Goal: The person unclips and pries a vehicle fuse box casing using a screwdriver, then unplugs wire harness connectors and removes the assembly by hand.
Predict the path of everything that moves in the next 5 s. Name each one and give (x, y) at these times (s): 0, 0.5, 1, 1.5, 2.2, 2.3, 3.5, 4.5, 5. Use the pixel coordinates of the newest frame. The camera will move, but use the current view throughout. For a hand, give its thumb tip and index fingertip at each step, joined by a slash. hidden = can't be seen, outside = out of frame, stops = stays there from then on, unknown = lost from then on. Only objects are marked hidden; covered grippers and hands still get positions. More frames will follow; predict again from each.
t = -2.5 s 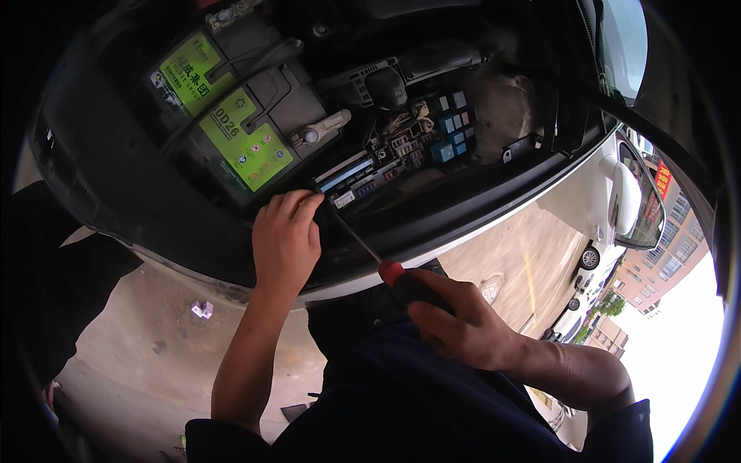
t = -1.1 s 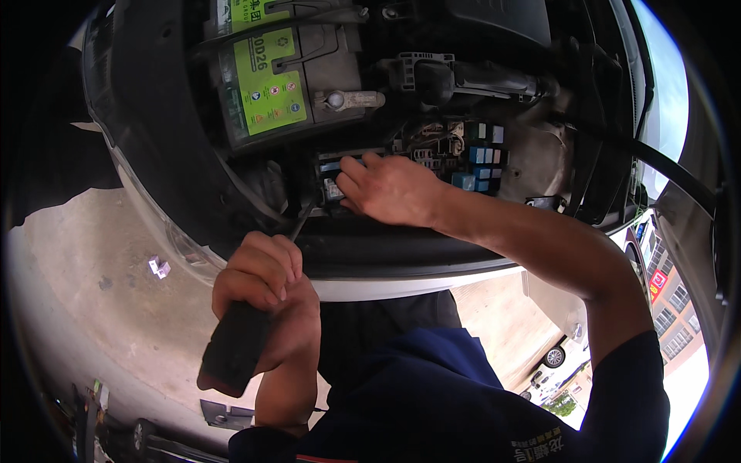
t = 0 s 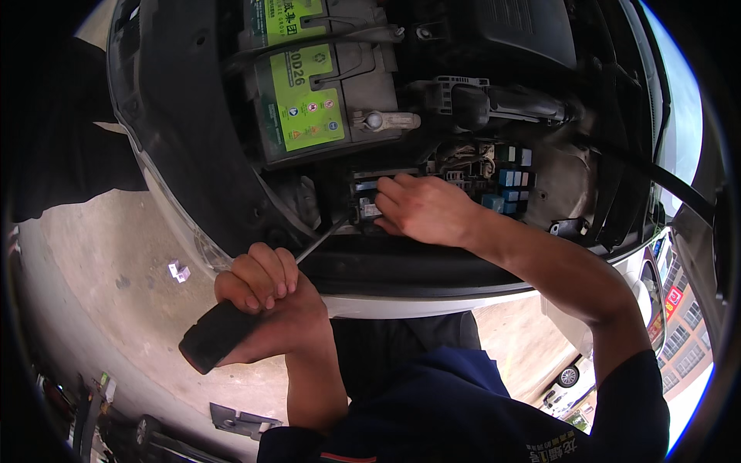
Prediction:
red and black screwdriver: (266, 284) (329, 304) (309, 290) (373, 326) (472, 171) (468, 168) (379, 103) (373, 94) (368, 94)
left hand: (185, 351)/(249, 309) (330, 359)/(344, 338) (232, 377)/(314, 345) (423, 383)/(419, 369) (345, 243)/(353, 202) (346, 244)/(354, 204) (373, 176)/(380, 183) (366, 122)/(384, 173) (360, 121)/(379, 173)
right hand: (382, 218)/(392, 206) (383, 224)/(391, 208) (394, 224)/(400, 220) (440, 396)/(434, 326) (614, 183)/(559, 217) (610, 175)/(555, 210) outside/(341, 18) (345, 7)/(344, 38) (343, 12)/(340, 42)

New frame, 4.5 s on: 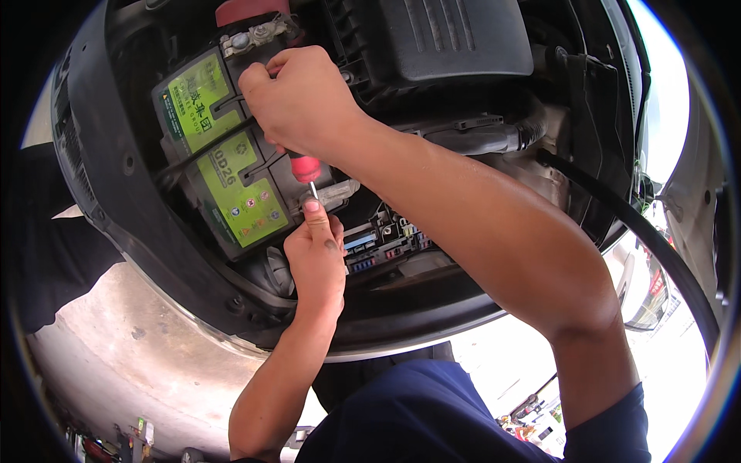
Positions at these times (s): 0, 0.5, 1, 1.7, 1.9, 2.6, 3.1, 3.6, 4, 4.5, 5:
red and black screwdriver: (306, 167) (303, 164) (304, 162) (480, 303) (484, 291) (456, 295) (445, 292) (439, 300) (428, 321) (436, 332) (477, 214)
black fuse block module: (370, 262) (370, 262) (370, 262) (370, 262) (374, 252) (383, 253) (373, 257) (377, 255) (374, 252) (381, 257) (374, 260)
left hand: (307, 195)/(339, 236) (304, 191)/(333, 238) (308, 190)/(333, 233) (327, 290)/(335, 263) (321, 282)/(333, 256) (333, 276)/(330, 256) (328, 275)/(330, 261) (331, 274)/(330, 266) (328, 276)/(330, 256) (335, 276)/(330, 270) (334, 286)/(336, 267)
right hand: (251, 79)/(261, 111) (252, 81)/(261, 111) (259, 75)/(270, 106) (473, 309)/(466, 288) (425, 326)/(409, 304) (398, 334)/(389, 317) (382, 336)/(366, 314) (380, 344)/(368, 319) (364, 342)/(358, 314) (375, 343)/(374, 332) (420, 251)/(414, 244)

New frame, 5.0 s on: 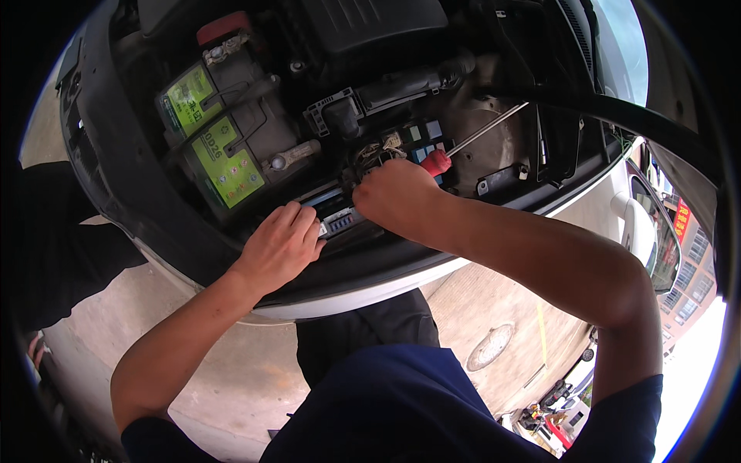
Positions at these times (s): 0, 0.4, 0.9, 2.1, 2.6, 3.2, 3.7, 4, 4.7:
red and black screwdriver: (437, 163) (447, 174) (490, 210) (459, 314) (458, 314) (531, 331) (590, 93) hidden hidden
black fuse block module: (350, 220) (357, 232) (364, 258) (407, 233) (386, 238) (408, 229) (374, 264) (376, 259) (376, 231)
small white wire connector: hidden hidden hidden (410, 196) (391, 202) hidden hidden hidden (374, 192)
wide black and white harness connectors with colored wires: hidden hidden hidden (356, 237) (336, 233) hidden hidden hidden (341, 220)
left hand: (314, 245)/(312, 225) (318, 254)/(317, 230) (351, 307)/(336, 258) (442, 300)/(444, 254) (415, 309)/(401, 253) (397, 257)/(393, 218) (365, 274)/(333, 253) (365, 245)/(350, 251) (329, 266)/(318, 227)
right hand: (389, 205)/(383, 199) (390, 217)/(390, 219) (417, 245)/(418, 242) (466, 232)/(446, 257) (456, 255)/(454, 275) (551, 285)/(542, 273) (583, 73)/(588, 62) (611, 88)/(613, 76) (419, 267)/(427, 219)

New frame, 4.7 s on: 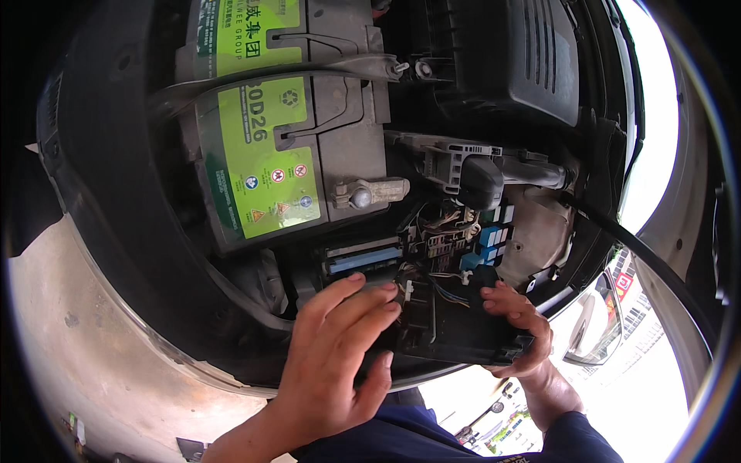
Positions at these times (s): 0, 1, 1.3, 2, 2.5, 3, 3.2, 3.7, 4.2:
black fuse block module: (457, 324) (440, 330) (434, 330) (433, 331) (440, 327) (449, 321) (444, 325) (437, 329) (433, 325)
small white wire connector: (465, 277) (461, 285) (457, 286) (459, 284) (458, 288) (446, 276) stops
small black wire connector: (475, 307) (458, 327) (447, 331) (452, 330) (451, 333) (449, 318) (439, 324) (434, 320) (430, 317)
wide black and white harness connectors with colored wires: (406, 295) (386, 311) (377, 314) (378, 311) (376, 315) hidden hidden hidden hidden
left hand: (392, 358)/(412, 317) (381, 331)/(371, 343) (370, 333)/(364, 335) (367, 324)/(363, 327) (370, 334)/(357, 326) (417, 331)/(430, 311) (407, 330)/(419, 309) (391, 322)/(406, 309) (385, 322)/(402, 308)
right hand: (471, 358)/(508, 318) (475, 366)/(483, 365) (467, 374)/(472, 373) (466, 372)/(470, 375) (464, 377)/(473, 376) (471, 381)/(473, 294) (455, 379)/(459, 294) (455, 386)/(451, 294) (453, 383)/(444, 295)

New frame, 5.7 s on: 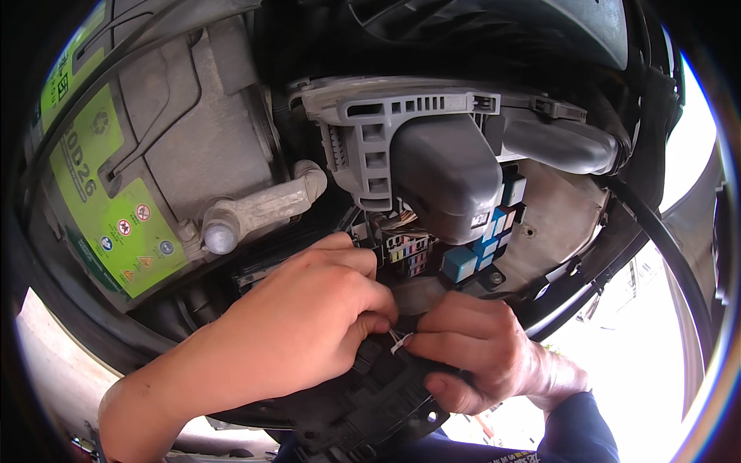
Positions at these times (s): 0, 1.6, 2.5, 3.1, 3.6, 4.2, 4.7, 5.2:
black fuse block module: (370, 399) (335, 403) (344, 397) (352, 404) (360, 417) (345, 390) outside outside
small white wire connector: (401, 341) (435, 308) stops
small black wire connector: (366, 357) (438, 344) hidden hidden hidden hidden hidden hidden
wide black and white harness connectors with colored wires: hidden (317, 332) (310, 314) (307, 328) (295, 323) (322, 307) (317, 323) outside
left hand: (370, 332)/(379, 323) (326, 388)/(244, 316) (357, 364)/(296, 318) (353, 366)/(311, 350) (351, 370)/(311, 343) (351, 373)/(312, 315) outside/(285, 429) unknown
right hand: (424, 376)/(413, 342) outside/(403, 460) (310, 321)/(345, 326) (301, 331)/(346, 325) (300, 311)/(321, 303) (373, 326)/(341, 306) (356, 324)/(337, 281) outside

